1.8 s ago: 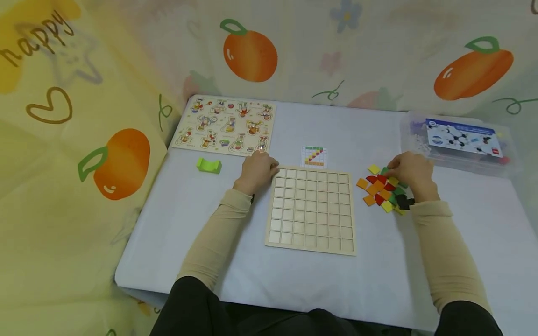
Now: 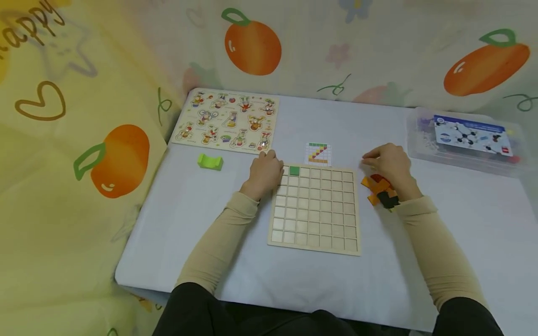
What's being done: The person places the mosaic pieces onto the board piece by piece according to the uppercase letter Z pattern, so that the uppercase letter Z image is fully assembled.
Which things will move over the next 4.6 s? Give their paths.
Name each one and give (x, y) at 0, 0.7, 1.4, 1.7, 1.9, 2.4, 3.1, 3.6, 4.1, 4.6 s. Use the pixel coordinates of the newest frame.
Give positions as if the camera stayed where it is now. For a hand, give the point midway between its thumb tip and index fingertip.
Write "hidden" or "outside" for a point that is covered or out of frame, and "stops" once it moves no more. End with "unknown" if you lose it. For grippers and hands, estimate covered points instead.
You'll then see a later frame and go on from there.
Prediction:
green square tile: hidden (400, 173) (360, 162) (315, 169) (306, 171) stops
green square tile: (409, 182) (409, 182) (409, 182) (409, 182) (409, 182) (409, 182) (408, 181) (407, 180) (405, 175) (338, 171)
right hand: (357, 161) (398, 173) (357, 161) (314, 168) (303, 170) (300, 170) (371, 171) (405, 180) (404, 177) (336, 168)

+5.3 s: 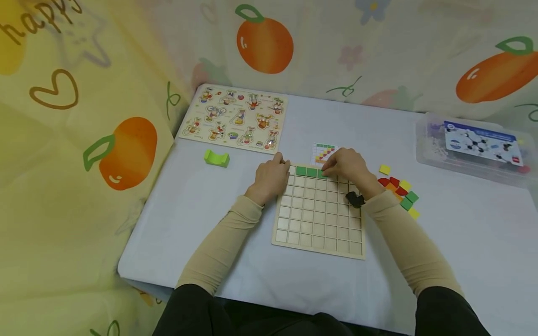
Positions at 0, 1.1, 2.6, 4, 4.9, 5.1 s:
green square tile: (412, 197) (410, 196) (332, 172) stops
green square tile: (406, 203) (406, 203) hidden (406, 200) (354, 179) (346, 176)
right hand: (317, 173) (411, 195) (328, 172) (401, 201) (350, 176) (341, 175)

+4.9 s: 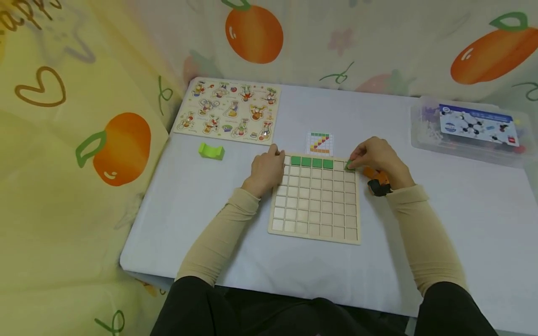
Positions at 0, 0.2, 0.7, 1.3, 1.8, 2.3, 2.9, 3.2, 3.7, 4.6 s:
red quarter-circle tile: hidden hidden hidden hidden (388, 166) (385, 164) (355, 169) (343, 173) (338, 175) (338, 175)
right hand: (344, 165) (335, 164) (334, 162) (375, 164) (385, 169) (377, 165) (352, 167) (338, 171) (332, 174) (341, 166)

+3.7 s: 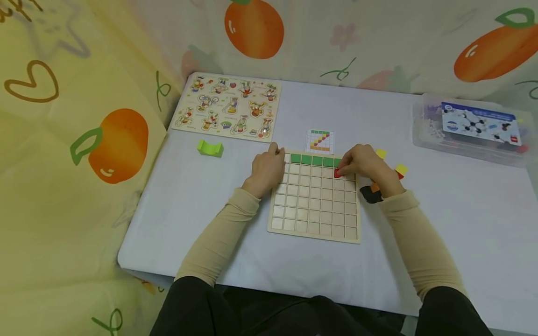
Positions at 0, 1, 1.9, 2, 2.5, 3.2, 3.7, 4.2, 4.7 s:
yellow square tile: (381, 153) hidden (376, 155) (371, 158) (333, 169) (328, 173) stops
right hand: (332, 172) (342, 165) (373, 155) (368, 157) (330, 167) (322, 171) (359, 165) (386, 171) (393, 174)

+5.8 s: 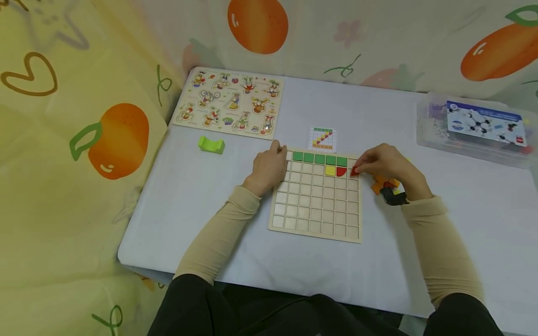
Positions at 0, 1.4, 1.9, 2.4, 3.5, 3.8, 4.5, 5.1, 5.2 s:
red quarter-circle tile: (354, 172) (329, 180) stops
yellow square tile: (404, 167) (404, 167) (404, 164) (403, 161) (333, 174) (320, 178) stops
right hand: (350, 169) (333, 174) (379, 160) (397, 163) (330, 174) (316, 177) (336, 164) (366, 158) (366, 159)

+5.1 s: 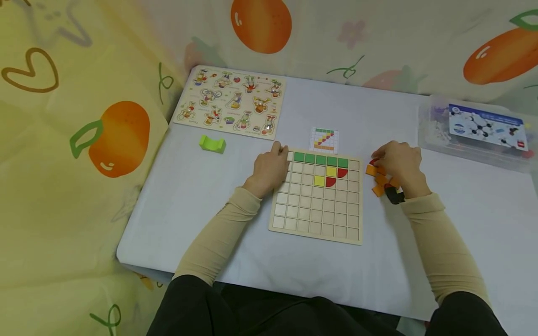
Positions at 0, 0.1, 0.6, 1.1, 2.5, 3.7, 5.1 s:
red quarter-circle tile: (374, 161) (374, 162) (374, 155) (355, 165) (317, 191) stops
yellow square tile: (397, 197) (397, 197) (397, 197) (397, 197) (397, 197) (396, 197) (308, 187)
right hand: (368, 159) (367, 160) (365, 156) (350, 162) (326, 184) (393, 194) (304, 185)

